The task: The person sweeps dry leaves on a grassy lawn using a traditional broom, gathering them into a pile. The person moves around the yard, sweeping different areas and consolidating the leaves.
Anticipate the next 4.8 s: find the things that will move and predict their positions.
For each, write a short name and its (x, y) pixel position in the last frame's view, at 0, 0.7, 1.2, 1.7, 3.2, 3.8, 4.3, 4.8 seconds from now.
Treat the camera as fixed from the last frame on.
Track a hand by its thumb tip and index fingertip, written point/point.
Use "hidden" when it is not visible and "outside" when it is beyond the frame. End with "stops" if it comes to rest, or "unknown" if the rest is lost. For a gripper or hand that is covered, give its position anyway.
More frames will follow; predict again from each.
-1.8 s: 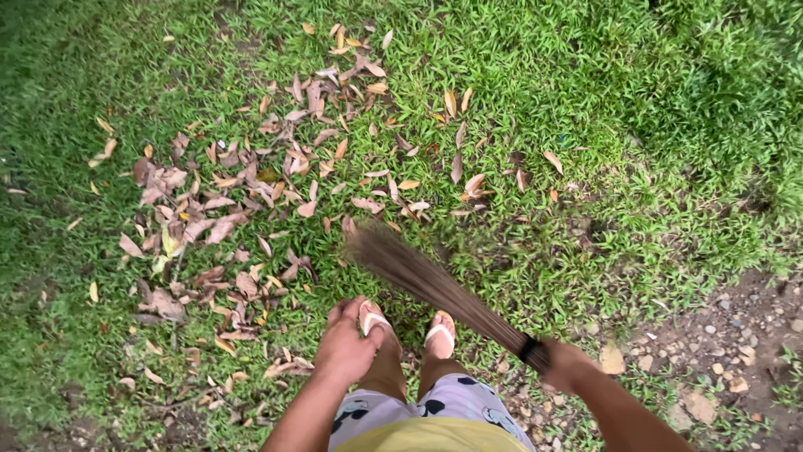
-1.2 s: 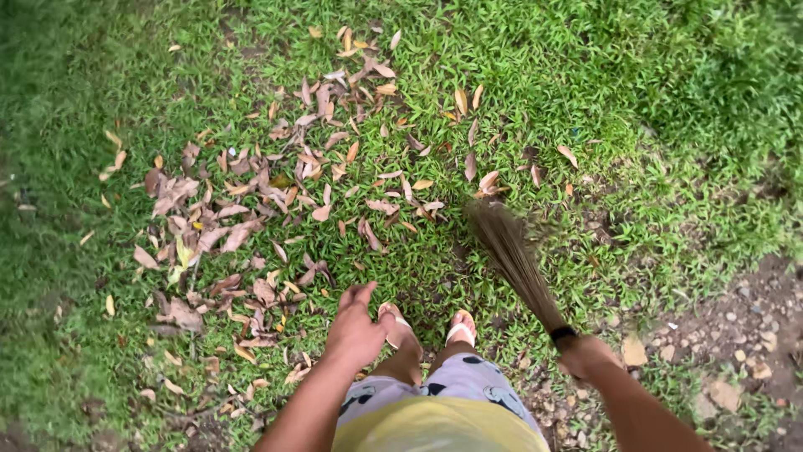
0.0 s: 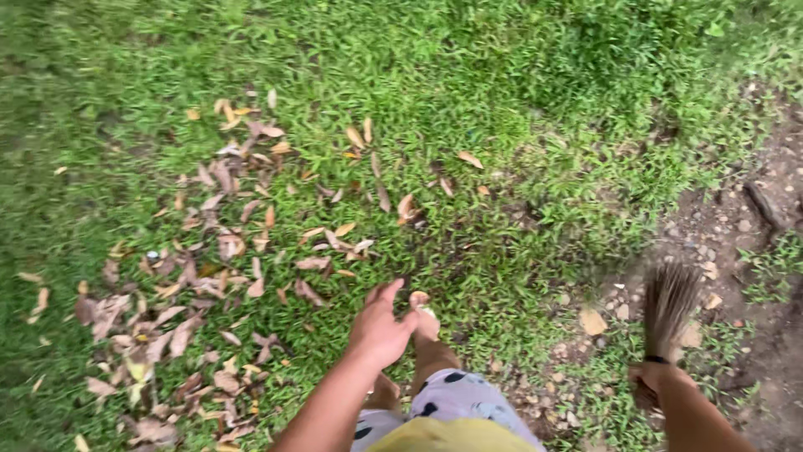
brown stick broom: (664, 329) (671, 313) (591, 310) (606, 245) (514, 202) (398, 261) (299, 362) (448, 259)
pile of dry leaves: (188, 282) (188, 282) (188, 282) (188, 282) (188, 282) (138, 333) (138, 343) (122, 349)
left hand: (414, 315)/(398, 279) (483, 258)/(465, 225) (527, 265)/(513, 232) (498, 268)/(482, 236) (347, 315)/(324, 295) (297, 358)/(280, 338) (238, 422)/(225, 400) (227, 421)/(215, 394)
right hand: (618, 383)/(639, 378) (648, 394)/(684, 399) outside/(686, 433) (589, 315)/(597, 323) (550, 280)/(566, 272) (520, 318)/(515, 287) (390, 393)/(393, 376) (473, 338)/(493, 328)

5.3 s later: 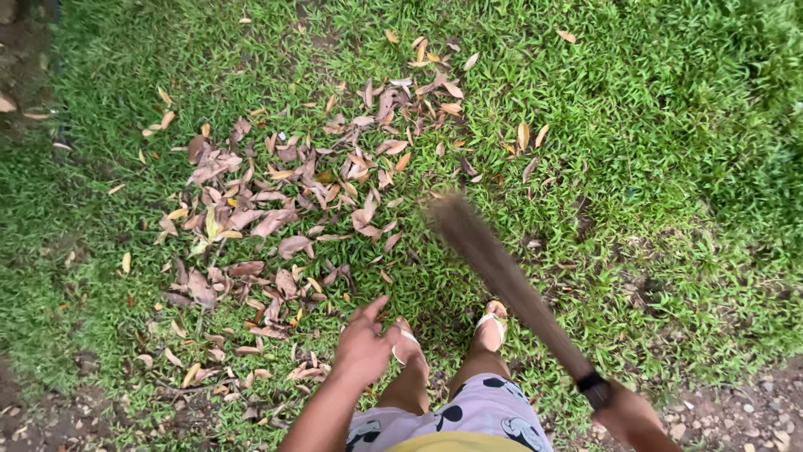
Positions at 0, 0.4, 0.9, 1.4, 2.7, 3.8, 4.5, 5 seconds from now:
brown stick broom: (521, 295) (508, 284) (658, 338) (580, 302) (368, 305) (493, 223) (460, 223) (586, 152)
pile of dry leaves: (276, 203) (276, 203) (276, 203) (276, 203) (272, 208) (249, 210) (322, 132) (352, 99)
left hand: (395, 328)/(382, 297) (410, 329)/(398, 296) (440, 315)/(428, 283) (443, 324)/(431, 290) (367, 358)/(348, 330) (373, 297)/(355, 271) (476, 216)/(456, 198) (513, 182)/(490, 160)
right hand: (598, 421)/(606, 395) (565, 377)/(572, 357) (633, 423)/(657, 429) (656, 445)/(676, 418) (450, 362)/(455, 352) (554, 318)/(567, 278) (587, 292)/(567, 236) (593, 223)/(610, 229)

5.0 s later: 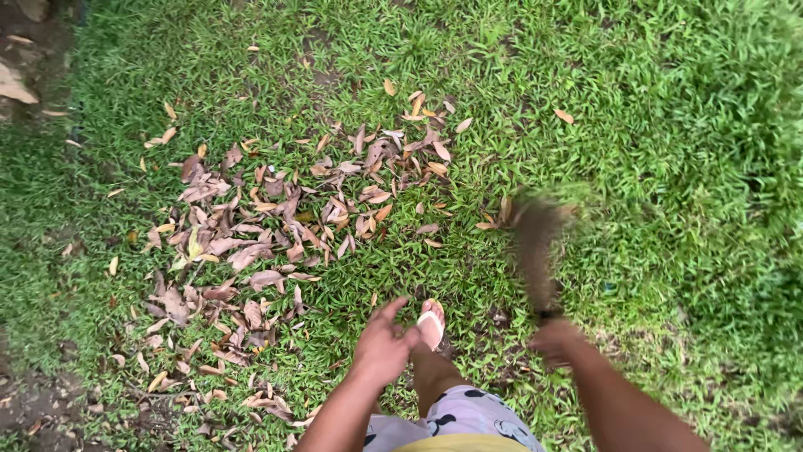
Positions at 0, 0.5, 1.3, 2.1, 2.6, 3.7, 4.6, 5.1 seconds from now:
brown stick broom: (538, 264) (518, 233) (485, 225) (301, 290) (435, 248) (278, 307) (189, 322) (346, 285)
pile of dry leaves: (266, 229) (271, 218) (269, 205) (229, 227) (173, 236) (151, 267) (134, 263) (109, 275)
left hand: (416, 331)/(405, 295) (433, 297)/(415, 262) (410, 295)/(391, 265) (379, 313)/(388, 336) (432, 261)/(445, 270) (324, 322)/(308, 324) (265, 330)/(249, 339) (353, 309)/(359, 313)
right hand: (530, 341)/(546, 351) (611, 330)/(626, 302) (618, 283)/(599, 238) (426, 327)/(407, 274) (420, 334)/(441, 271) (380, 362)/(391, 304) (332, 334)/(347, 278) (312, 335)/(325, 279)

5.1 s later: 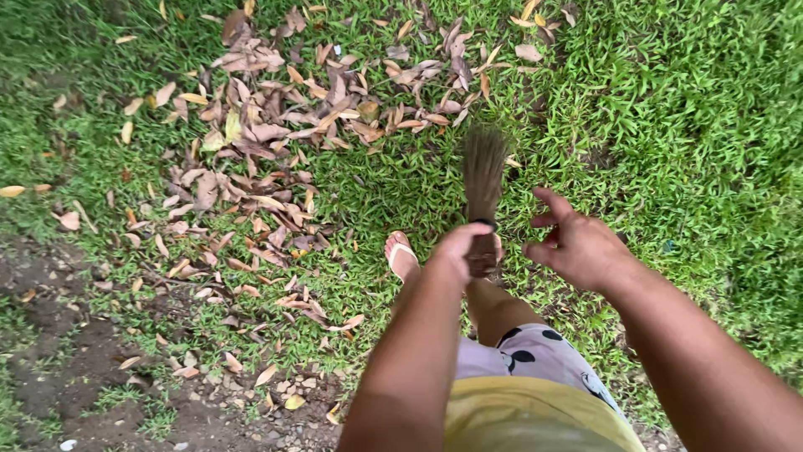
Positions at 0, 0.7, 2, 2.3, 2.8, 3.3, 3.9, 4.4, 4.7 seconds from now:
brown stick broom: (482, 201) (382, 120) (527, 164) (552, 181) (602, 195) (547, 133) (381, 114) (524, 104) (548, 89)
pile of dry leaves: (266, 136) (251, 123) (359, 62) (341, 69) (341, 69) (340, 56) (311, 91) (301, 35) outside
left hand: (489, 228)/(491, 234) (456, 197)/(451, 207) (617, 225)/(565, 223) (597, 200)/(571, 208) (634, 218)/(616, 224) (628, 204)/(597, 200) (469, 136)/(467, 142) (559, 129)/(549, 140) (599, 131)/(581, 135)
right hand: (526, 251)/(536, 189) (579, 240)/(604, 184) (710, 171)/(731, 118) (698, 174)/(712, 120) (702, 168)/(717, 116) (704, 167)/(719, 118) (679, 157)/(683, 108) (658, 136)/(677, 90) (646, 127)/(663, 82)

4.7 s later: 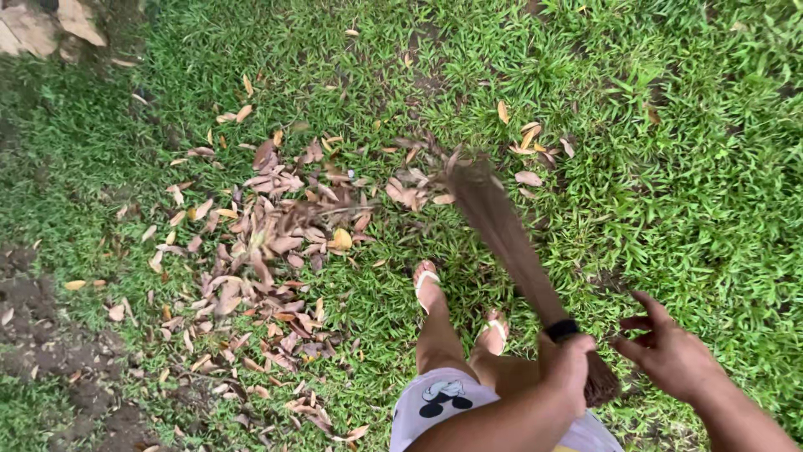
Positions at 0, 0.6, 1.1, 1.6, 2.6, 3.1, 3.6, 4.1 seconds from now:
brown stick broom: (524, 270) (158, 316) (477, 277) (152, 258) (211, 232) (632, 178) (493, 199) (651, 169)
pile of dry leaves: (276, 239) (259, 225) (242, 240) (233, 226) (254, 194) (256, 217) (279, 213) (271, 218)
thin curved twig: (311, 211) (297, 198) (297, 198) (297, 198) (148, 174) (203, 227) stops
left hand: (574, 324)/(559, 320) (286, 276)/(288, 282) (477, 310)/(486, 320) (288, 268)/(268, 272) (352, 231)/(332, 238) (559, 252)/(554, 253) (494, 235)/(478, 233) (525, 222)/(501, 214)
right hand: (615, 343)/(634, 290) (596, 319)/(615, 266) (545, 298)/(557, 245) (538, 296)/(549, 245) (567, 272)/(576, 226) (594, 236)/(589, 241) (636, 286)/(603, 224) (704, 240)/(698, 220)

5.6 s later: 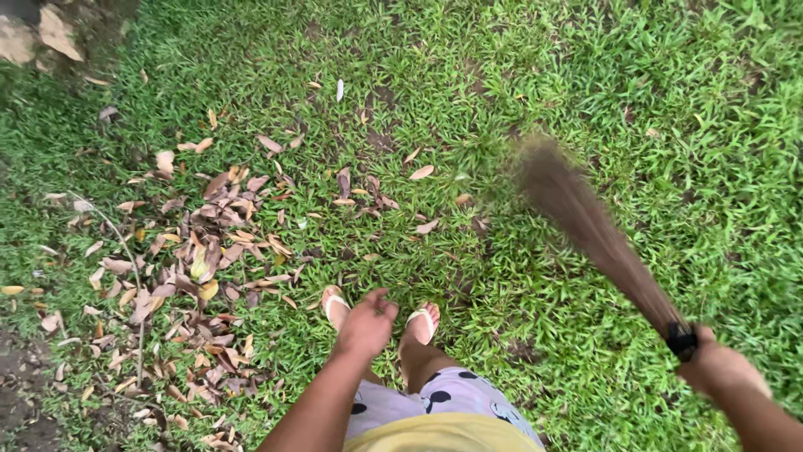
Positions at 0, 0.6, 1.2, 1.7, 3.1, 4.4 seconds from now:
brown stick broom: (615, 257) (654, 233) (605, 270) (600, 260) (455, 287) (396, 301)
left hand: (394, 306)/(382, 288) (368, 306)/(360, 288) (337, 301)/(330, 286) (357, 306)/(352, 291) (271, 305)/(271, 291) (269, 305)/(271, 292)
right hand: (685, 369)/(694, 323) (692, 336)/(701, 295) (604, 363)/(628, 350) (635, 375)/(657, 356) (460, 376)/(476, 336) (410, 359)/(407, 326)

